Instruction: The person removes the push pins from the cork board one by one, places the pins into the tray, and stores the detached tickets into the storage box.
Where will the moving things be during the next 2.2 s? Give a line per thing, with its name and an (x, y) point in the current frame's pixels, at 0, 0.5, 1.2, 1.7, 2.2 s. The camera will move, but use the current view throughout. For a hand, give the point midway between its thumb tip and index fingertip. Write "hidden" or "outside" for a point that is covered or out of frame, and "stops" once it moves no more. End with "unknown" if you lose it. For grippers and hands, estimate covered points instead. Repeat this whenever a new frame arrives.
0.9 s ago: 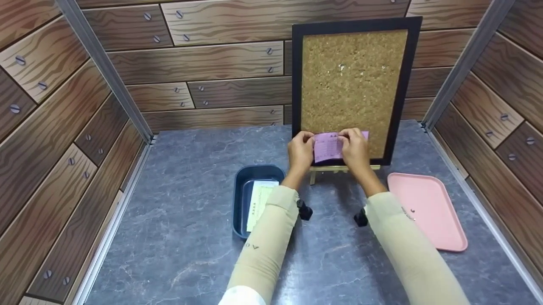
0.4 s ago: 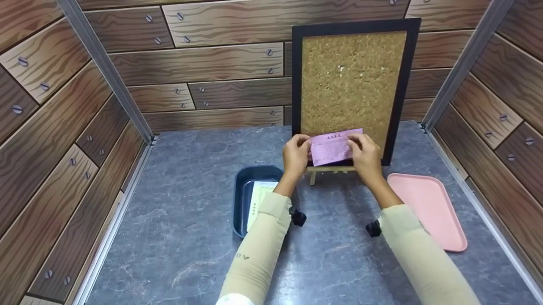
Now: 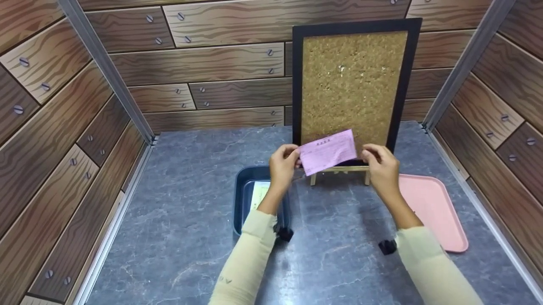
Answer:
purple paper ticket: (327, 152) (302, 161) (270, 177) (262, 194) (258, 207)
small metal push pin: hidden hidden (417, 193) (423, 206) (424, 216)
left hand: (306, 154) (281, 167) (255, 190) (249, 209) (250, 216)
right hand: (369, 154) (396, 173) (421, 195) (427, 207) (429, 216)

